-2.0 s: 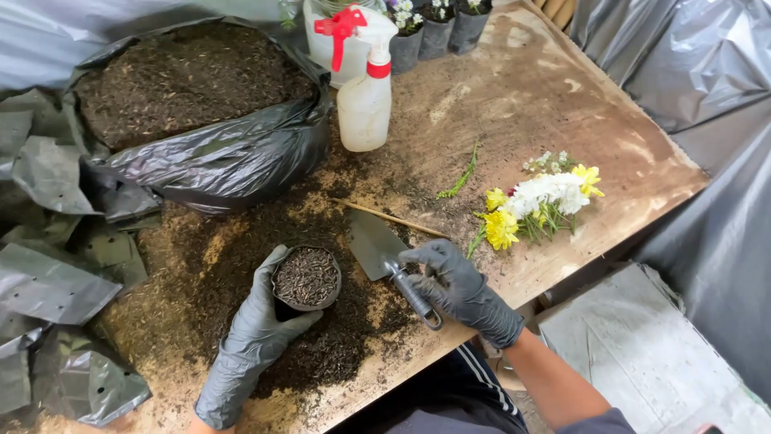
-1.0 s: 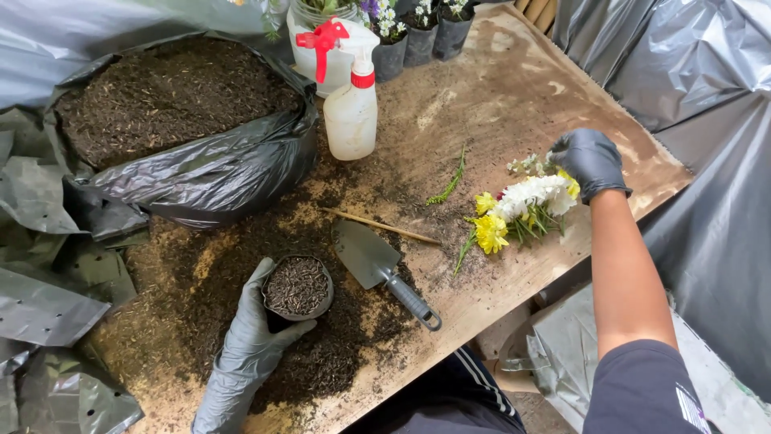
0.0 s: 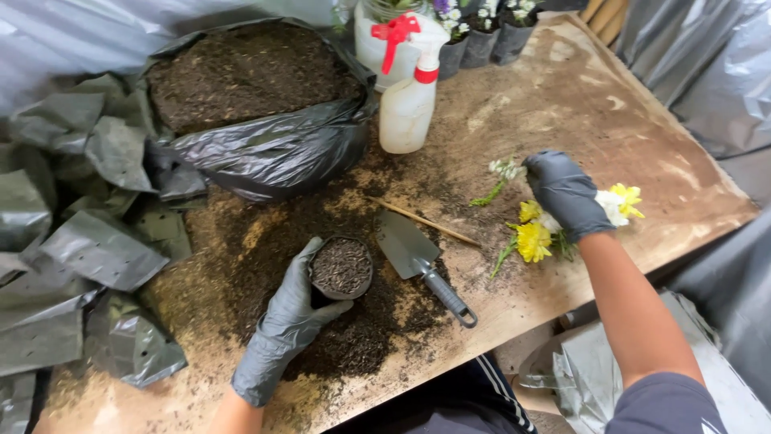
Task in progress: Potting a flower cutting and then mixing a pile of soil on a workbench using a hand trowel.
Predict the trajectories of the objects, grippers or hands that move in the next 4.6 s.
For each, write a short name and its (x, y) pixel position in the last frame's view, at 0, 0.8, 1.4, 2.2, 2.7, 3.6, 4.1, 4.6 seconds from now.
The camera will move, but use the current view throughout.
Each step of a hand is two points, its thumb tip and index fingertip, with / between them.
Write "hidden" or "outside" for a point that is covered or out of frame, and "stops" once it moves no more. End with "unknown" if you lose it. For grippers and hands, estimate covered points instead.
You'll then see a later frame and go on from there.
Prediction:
small white flower cutting: (506, 169) (328, 242) (329, 252) (336, 258) stops
white spray bottle with red trigger: (408, 99) (408, 99) (408, 99) (408, 99) (408, 99) (484, 226) (481, 273) (502, 286)
right hand: (529, 172)/(523, 166) (340, 254)/(343, 237) (336, 260)/(337, 245) (348, 270)/(344, 240) (407, 82)/(444, 29) (487, 219)/(465, 182) (439, 272)/(386, 267) (455, 273)/(416, 267)

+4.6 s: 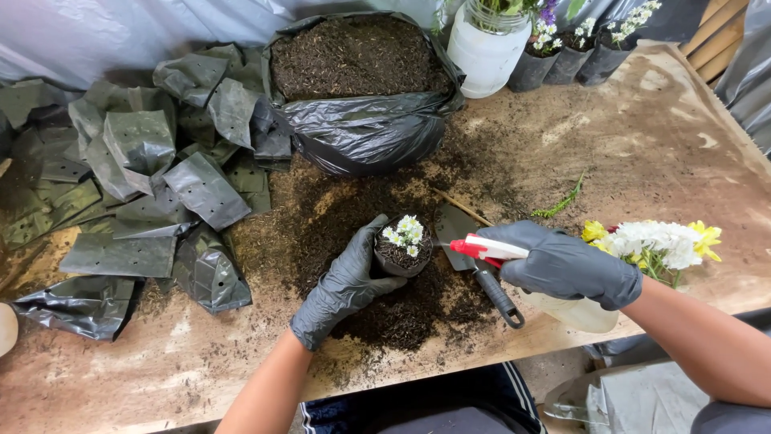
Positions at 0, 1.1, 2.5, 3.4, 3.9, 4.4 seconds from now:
white spray bottle with red trigger: (560, 295) (547, 304) (524, 264) (534, 285) (503, 273) (508, 247)
right hand: (519, 271)/(479, 259) (494, 282)/(458, 256) (483, 231)/(455, 229) (494, 270)/(464, 263) (487, 284)/(461, 275) (482, 246)/(478, 250)

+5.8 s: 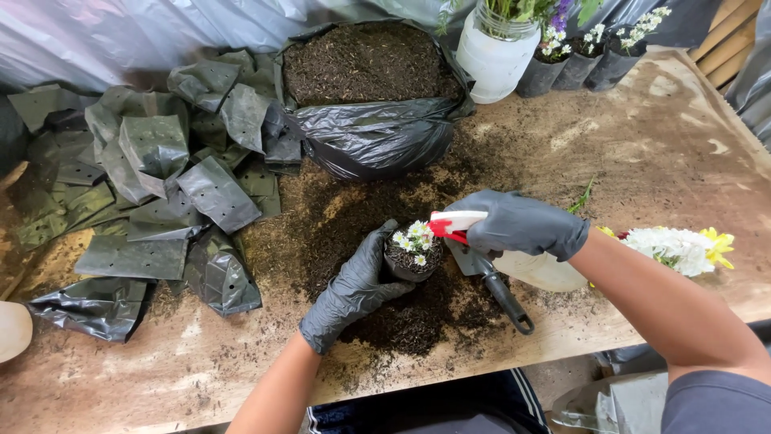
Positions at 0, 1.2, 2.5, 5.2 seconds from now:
small black soil-filled pot: (413, 256) (412, 257) (456, 246) (652, 60)
small white flower cutting: (414, 239) (414, 239) (453, 215) (682, 24)
white spray bottle with red trigger: (530, 257) (509, 86) stops
left hand: (408, 283)/(393, 216) (410, 290)/(396, 227) (452, 273)/(426, 206) unknown
right hand: (475, 231)/(447, 233) (512, 147)/(541, 89) (435, 283)/(447, 204) (619, 88)/(639, 87)

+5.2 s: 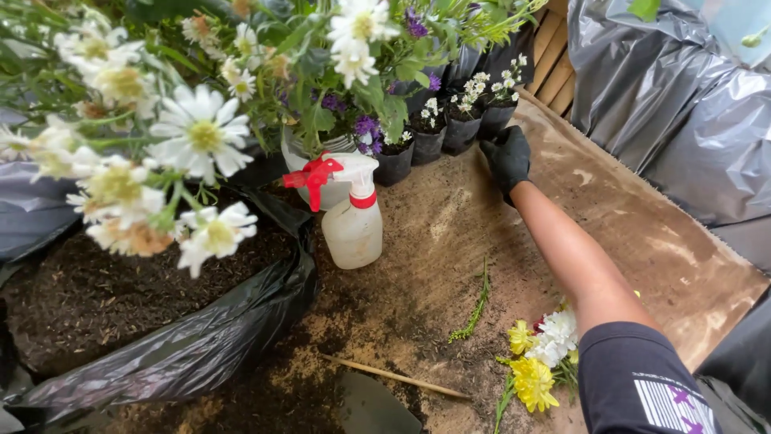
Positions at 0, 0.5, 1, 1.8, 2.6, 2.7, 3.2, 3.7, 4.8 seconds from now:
metal hand trowel: (385, 412) (385, 412) (395, 373) (312, 371) outside outside outside outside outside
right hand: (479, 145)/(497, 139) (468, 183)/(466, 166) outside/(407, 415) outside outside outside outside outside outside

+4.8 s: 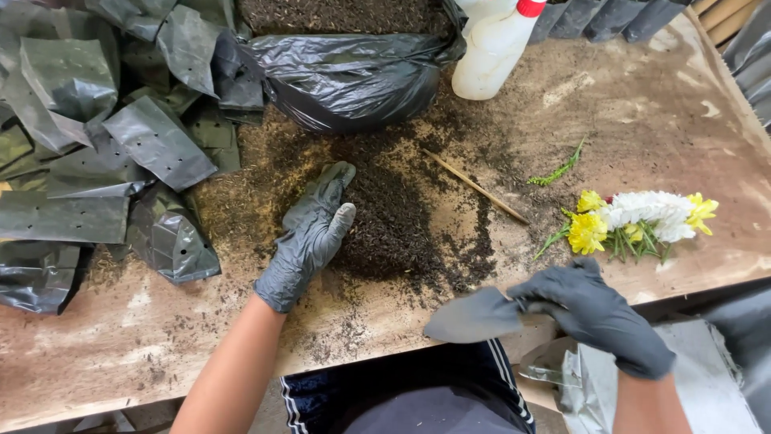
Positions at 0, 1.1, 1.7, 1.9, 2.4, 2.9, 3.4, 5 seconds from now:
metal hand trowel: (492, 313) (413, 197) (381, 221) (376, 237) (516, 166) (554, 159) (538, 180) (454, 237)
thin wooden stick: (476, 187) (476, 187) (476, 187) (476, 187) (474, 180) (536, 153) (559, 155) (559, 155)
left hand: (354, 208)/(350, 167) (286, 176)/(313, 151) (280, 162)/(298, 141) (289, 176)/(307, 145) (311, 158)/(329, 145) (334, 146)/(337, 144) (357, 169)/(345, 156) (358, 206)/(352, 167)
right hand: (527, 305)/(510, 293) (439, 240)/(443, 226) (406, 263)/(415, 238) (401, 277)/(408, 242) (504, 209)/(525, 200) (553, 199)/(573, 199) (550, 219)/(565, 216) (485, 300)/(483, 286)

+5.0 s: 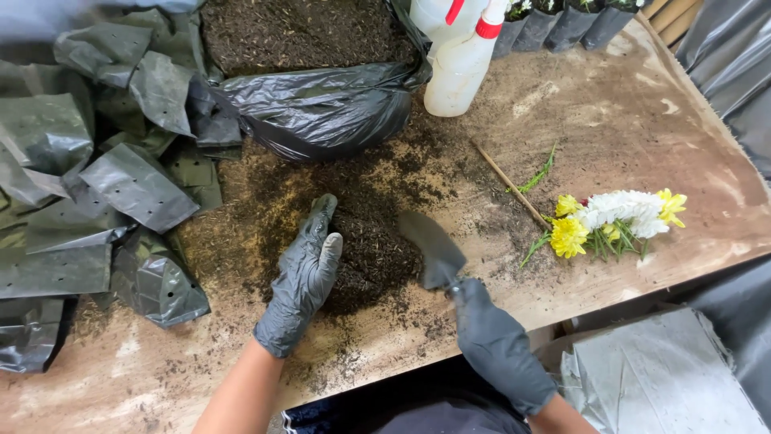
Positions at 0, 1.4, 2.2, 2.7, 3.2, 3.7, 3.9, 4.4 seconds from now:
metal hand trowel: (438, 256) (378, 168) (412, 48) (358, 39) (386, 39) (405, 176) (421, 134) (418, 50)
left hand: (339, 237)/(331, 198) (321, 209)/(298, 183) (313, 206)/(296, 183) (323, 232)/(308, 195) (320, 232)/(304, 192) (322, 214)/(306, 189) (324, 223)/(310, 195) (325, 236)/(318, 196)
right hand: (474, 315)/(471, 301) (430, 181)/(425, 177) (449, 88)/(458, 75) (373, 54)/(373, 39) (409, 48)/(413, 46) (453, 191)/(458, 191) (463, 161)/(497, 170) (435, 60)/(456, 60)

